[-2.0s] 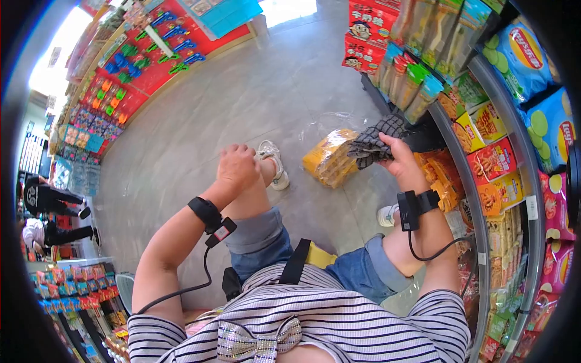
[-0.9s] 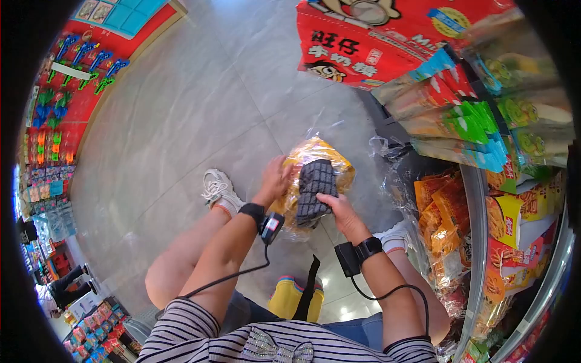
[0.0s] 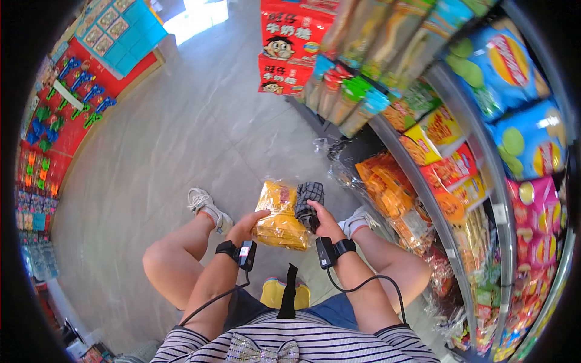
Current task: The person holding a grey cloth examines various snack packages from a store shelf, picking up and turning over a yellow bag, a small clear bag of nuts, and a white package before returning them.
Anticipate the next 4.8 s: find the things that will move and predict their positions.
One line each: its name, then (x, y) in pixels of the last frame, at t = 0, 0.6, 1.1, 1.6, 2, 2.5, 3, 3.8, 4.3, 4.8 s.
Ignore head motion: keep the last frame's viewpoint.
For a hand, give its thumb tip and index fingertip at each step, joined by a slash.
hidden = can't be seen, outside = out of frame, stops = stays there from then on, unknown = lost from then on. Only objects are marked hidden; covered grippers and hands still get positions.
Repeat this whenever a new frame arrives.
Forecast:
grey checked cloth: (309, 203) (324, 225) (337, 235) (363, 190) (347, 189) (352, 195) (357, 217) (384, 225) (378, 206) (377, 191)
large yellow snack bag in clear wrap: (282, 214) (282, 237) (290, 244) (223, 267) (198, 264) (200, 262) (206, 251) (334, 228) (387, 189) (368, 166)
left hand: (269, 211)/(275, 216) (263, 234)/(273, 231) (272, 248)/(283, 241) (187, 284)/(205, 261) (156, 277)/(179, 258) (158, 276)/(183, 257) (162, 271)/(182, 250) (319, 220)/(322, 221) (349, 183)/(359, 190) (352, 140)/(353, 146)
right hand: (308, 202)/(302, 202) (325, 222)/(318, 216) (344, 233)/(334, 224) (376, 190)/(365, 184) (369, 177)/(352, 176) (369, 182)/(353, 180) (362, 222)/(360, 201) (389, 233)/(377, 217) (380, 215)/(371, 205) (380, 201)/(372, 194)

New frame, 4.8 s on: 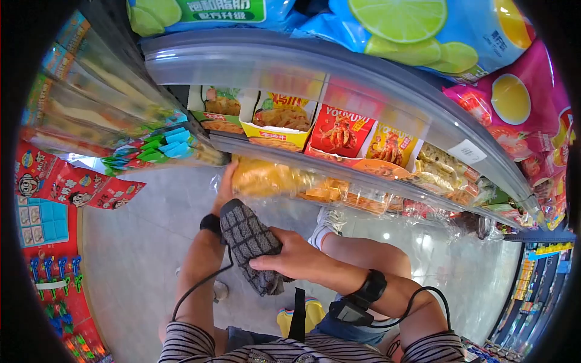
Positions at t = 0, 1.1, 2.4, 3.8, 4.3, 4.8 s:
grey checked cloth: (251, 245) (229, 244) (214, 259) (225, 271) (249, 286) (294, 316)
left hand: (228, 168)/(241, 165) (195, 250)/(208, 246) (200, 256)/(213, 250) (208, 269)/(219, 263) (214, 294)/(220, 291) (259, 312)/(268, 276)
right hand: (254, 264)/(255, 244) (230, 262)/(233, 241) (228, 283)/(225, 258) (227, 278)/(232, 255) (260, 262)/(260, 238) (328, 338)/(312, 300)

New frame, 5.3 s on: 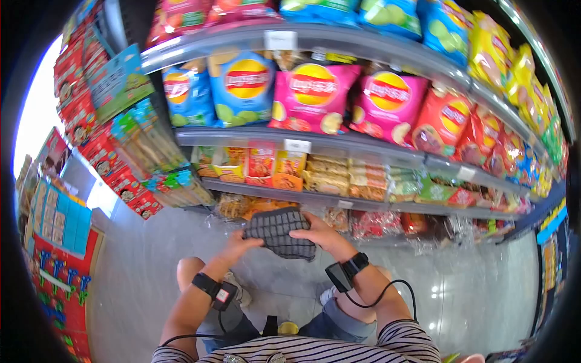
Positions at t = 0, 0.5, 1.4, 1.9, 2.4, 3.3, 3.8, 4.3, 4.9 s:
grey checked cloth: (280, 232) (309, 206) (319, 221) (349, 231) (339, 224) (319, 213) (307, 229) (305, 210) (277, 218)
small yellow-edged nut snack pack: (325, 187) (325, 187) (325, 187) (333, 185) (288, 220) (301, 236) (284, 250) (284, 237) (267, 241)
left hand: (261, 242)/(262, 233) (307, 207)/(312, 190) (316, 190)/(309, 176) (331, 191)/(337, 174) (296, 218)/(304, 210) (301, 248)/(303, 225) (292, 248)/(292, 234) (284, 232)/(282, 227) (253, 204)/(275, 206)
right hand: (292, 234)/(290, 216) (331, 211)/(339, 206) (319, 214)/(314, 212) (350, 224)/(347, 221) (342, 217)/(342, 210) (314, 205)/(314, 201) (301, 233)/(305, 218) (298, 210)/(303, 200) (272, 230)/(279, 216)

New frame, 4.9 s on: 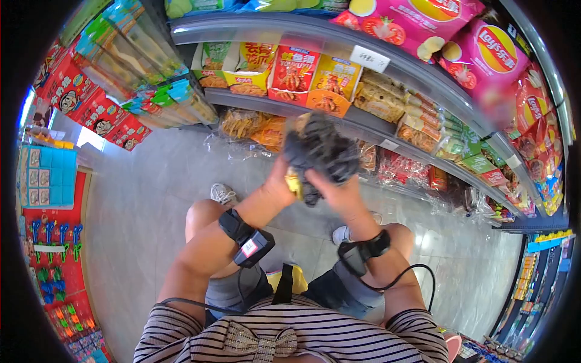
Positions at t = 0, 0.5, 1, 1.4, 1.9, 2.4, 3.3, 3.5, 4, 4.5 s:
grey checked cloth: (320, 154) (328, 185) (422, 161) (438, 165) (440, 167) (439, 165) (436, 164) (435, 163) (433, 158) (415, 157)
small yellow-edged nut snack pack: (295, 181) (286, 134) (380, 125) (385, 113) (378, 111) stops
small yellow-edged nut snack pack: (379, 103) (379, 103) (379, 103) (379, 103) (379, 103) (379, 103) (379, 103) (387, 97) (387, 97) (329, 154)
left hand: (282, 130)/(313, 135) (291, 128)/(292, 120) (378, 136)/(386, 114) (380, 116)/(397, 106) (380, 107)/(393, 101) (383, 115)/(388, 101) (386, 124)/(395, 104) (392, 106)/(389, 86) (382, 97)/(392, 77) (341, 155)/(335, 138)
right hand: (312, 173)/(320, 151) (322, 185)/(319, 172) (424, 152)/(423, 148) (443, 156)/(443, 151) (446, 157)/(445, 151) (446, 155)/(444, 150) (441, 154)/(440, 148) (440, 153)/(439, 148) (439, 148)/(437, 142) (423, 153)/(415, 140)

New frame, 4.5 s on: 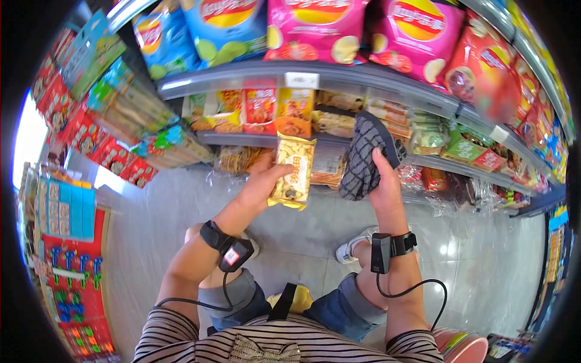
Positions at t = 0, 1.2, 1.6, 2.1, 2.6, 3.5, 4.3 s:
grey checked cloth: (368, 156) (291, 163) (272, 186) (292, 170) (288, 170) (306, 207) (299, 193)
small yellow-edged nut snack pack: (292, 171) (278, 185) (249, 159) (249, 148) (251, 137) (361, 114) (350, 108)
left hand: (295, 169)/(292, 155) (269, 162)/(268, 160) (224, 144)/(242, 140) (240, 139)/(240, 133) (253, 150)/(250, 135) (346, 113)/(361, 99) (341, 106)/(350, 90)
right hand: (372, 150)/(366, 140) (297, 150)/(277, 155) (268, 177)/(266, 172) (288, 160)/(286, 154) (275, 170)/(283, 159) (307, 227)/(312, 210) (301, 215)/(307, 200)

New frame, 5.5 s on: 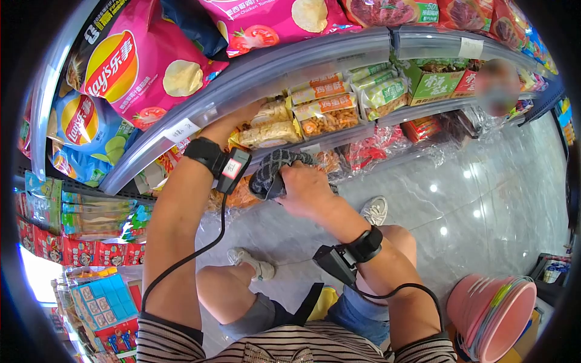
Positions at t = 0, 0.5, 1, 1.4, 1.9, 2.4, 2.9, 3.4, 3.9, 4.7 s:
grey checked cloth: (276, 172) (270, 192) (224, 231) (232, 207) (227, 209) (207, 232) (234, 203) (221, 229) (231, 232) (233, 236)
small yellow-edged nut snack pack: hidden (232, 190) (228, 259) (221, 234) (212, 233) (184, 218) (193, 240) (187, 222) (189, 230) (193, 236)
left hand: (262, 97)/(263, 76) (225, 210)/(212, 190) (226, 232)/(218, 214) (229, 247)/(217, 222) (194, 223)/(204, 207) (180, 229)/(203, 211) (173, 231)/(197, 212) (165, 228)/(179, 205) (160, 239)/(186, 196) (169, 244)/(192, 206)
right hand: (278, 198)/(288, 179) (271, 210)/(279, 188) (215, 234)/(225, 213) (220, 199)/(224, 189) (223, 199)/(219, 194) (207, 246)/(204, 227) (223, 186)/(222, 187) (210, 222)/(212, 214) (217, 225)/(218, 217) (220, 232)/(219, 223)

